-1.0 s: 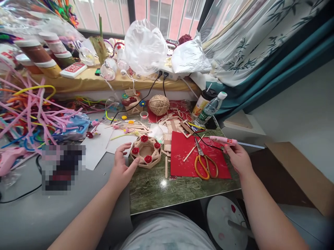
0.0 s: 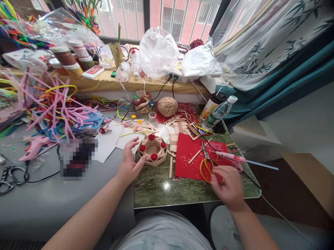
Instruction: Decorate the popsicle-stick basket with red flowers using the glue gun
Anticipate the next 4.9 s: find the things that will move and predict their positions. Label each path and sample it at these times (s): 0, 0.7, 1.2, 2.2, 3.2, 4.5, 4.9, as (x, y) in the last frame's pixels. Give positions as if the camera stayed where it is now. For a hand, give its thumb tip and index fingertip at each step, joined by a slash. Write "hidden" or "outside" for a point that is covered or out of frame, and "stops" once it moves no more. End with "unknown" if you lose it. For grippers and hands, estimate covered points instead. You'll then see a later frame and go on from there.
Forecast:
twine and popsicle-stick basket with red roses: (152, 151) (150, 150) (150, 151) (143, 148) (154, 147) (163, 139) (164, 140)
left hand: (145, 156)/(139, 143) (146, 137)/(149, 135) (147, 146)/(151, 133) (134, 132)/(148, 129) (147, 162)/(149, 135) (149, 144)/(147, 133) (140, 138)/(142, 138)
right hand: (213, 176)/(213, 172) (156, 170)/(147, 158) (160, 158)/(159, 142) (131, 151)/(137, 133) (158, 163)/(168, 134) (167, 147)/(173, 134) (169, 145)/(172, 138)

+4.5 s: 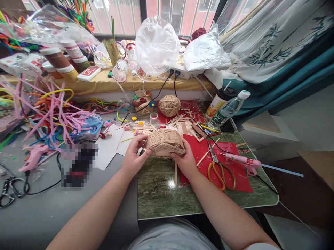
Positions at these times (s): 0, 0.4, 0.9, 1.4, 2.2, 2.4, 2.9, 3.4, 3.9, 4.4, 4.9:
twine and popsicle-stick basket with red roses: (165, 144) (166, 145) (167, 145) (164, 147) (163, 147) (162, 149) (155, 147) (161, 155) (159, 154) (160, 154) (160, 149)
left hand: (151, 150)/(147, 137) (140, 145)/(142, 144) (150, 154)/(149, 147) (146, 152)/(146, 149) (147, 154)/(146, 141) (144, 157)/(146, 134) (156, 162)/(146, 134) (159, 181)/(147, 142) (155, 178)/(149, 135) (156, 177)/(149, 137) (138, 146)/(158, 142)
right hand: (170, 154)/(176, 137) (173, 151)/(176, 141) (173, 151)/(177, 141) (166, 159)/(176, 143) (167, 160)/(179, 139) (170, 158)/(180, 141) (167, 162)/(175, 145) (163, 177)/(176, 140) (161, 173)/(172, 138) (161, 170)/(174, 138) (164, 164)/(180, 137)

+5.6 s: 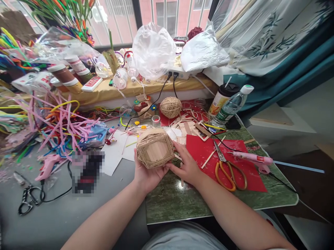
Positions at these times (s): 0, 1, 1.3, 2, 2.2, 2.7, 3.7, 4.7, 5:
twine and popsicle-stick basket with red roses: (155, 149) (167, 152) (166, 153) (164, 153) (165, 154) (163, 155) (172, 152) (179, 143) (175, 157)
left hand: (138, 149)/(161, 145) (151, 153)/(162, 145) (153, 154)/(163, 146) (168, 173)/(146, 138) (166, 172)/(149, 142) (145, 151)/(151, 138) (167, 173)/(160, 139) (161, 160)/(160, 154) (167, 177)/(160, 143)
right hand: (168, 165)/(173, 141) (181, 155)/(183, 144) (181, 156)/(182, 145) (169, 179)/(179, 137) (168, 176)/(179, 137) (167, 175)/(176, 140) (185, 146)/(183, 139) (198, 140)/(186, 136) (189, 143)/(179, 141)

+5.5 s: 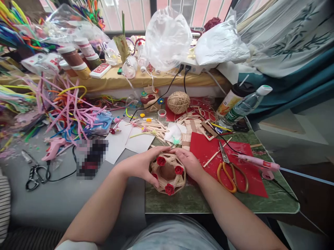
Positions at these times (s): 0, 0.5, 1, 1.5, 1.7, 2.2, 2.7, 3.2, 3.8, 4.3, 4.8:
pale yellow flower on a stem: (146, 133) (146, 133) (146, 132) (145, 130) (129, 120) (135, 129) (143, 130) (148, 132) (158, 137) (153, 132) (154, 135)
left hand: (157, 188)/(169, 147) (157, 150)/(161, 143) (141, 137)/(144, 131) (143, 134)/(143, 129) (134, 130)/(131, 129) (140, 135)/(139, 133) (148, 137)/(146, 136) (150, 138)/(147, 137) (152, 140)/(152, 141) (148, 137)/(148, 138) (150, 139)/(148, 133)
right hand: (176, 151)/(169, 153) (180, 147)/(177, 146) (180, 147)/(176, 147) (178, 148)/(177, 148) (180, 147)/(178, 147) (180, 148)/(178, 148) (179, 148)/(177, 148) (180, 148)/(178, 148) (182, 146)/(179, 143) (161, 141)/(161, 137) (159, 129)/(163, 134)

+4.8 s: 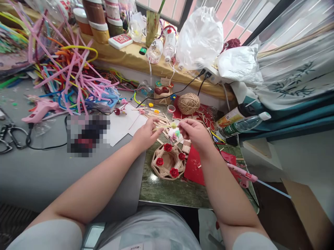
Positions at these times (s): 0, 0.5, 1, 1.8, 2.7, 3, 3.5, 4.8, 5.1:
pale yellow flower on a stem: (169, 126) (167, 122) (182, 133) (201, 144) (193, 138) (202, 134) (205, 136) (188, 151) (188, 136)
left hand: (162, 130)/(160, 123) (162, 128)/(162, 131) (168, 137)/(170, 137) (172, 144)/(175, 143) (171, 145)/(175, 144) (169, 139)/(171, 139) (166, 138)/(159, 142) (174, 153)/(180, 151) (175, 155)/(187, 150)
right hand: (178, 122)/(178, 128) (190, 125)/(190, 117) (180, 132)/(176, 133) (196, 144)/(195, 143) (182, 145)/(180, 144) (188, 141)/(188, 140) (185, 141)/(184, 140) (183, 149)/(181, 150) (183, 148)/(183, 150)

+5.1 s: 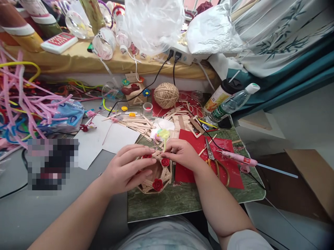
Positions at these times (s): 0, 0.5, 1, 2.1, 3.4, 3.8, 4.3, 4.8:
pale yellow flower on a stem: (164, 138) (147, 144) (148, 146) (169, 148) (147, 149) (186, 130) (160, 140) (162, 142)
left hand: (147, 170)/(157, 163) (140, 155)/(144, 153) (143, 146)/(141, 140) (135, 142)/(137, 142) (138, 144)/(140, 144) (137, 144)/(140, 144) (132, 183)/(124, 175) (136, 163)/(130, 165)
right hand: (161, 155)/(163, 157) (161, 153)/(157, 149) (159, 151)/(156, 151) (161, 154)/(161, 153) (156, 158)/(153, 148) (181, 137)/(181, 138) (160, 145)/(164, 151) (159, 150)/(166, 154)

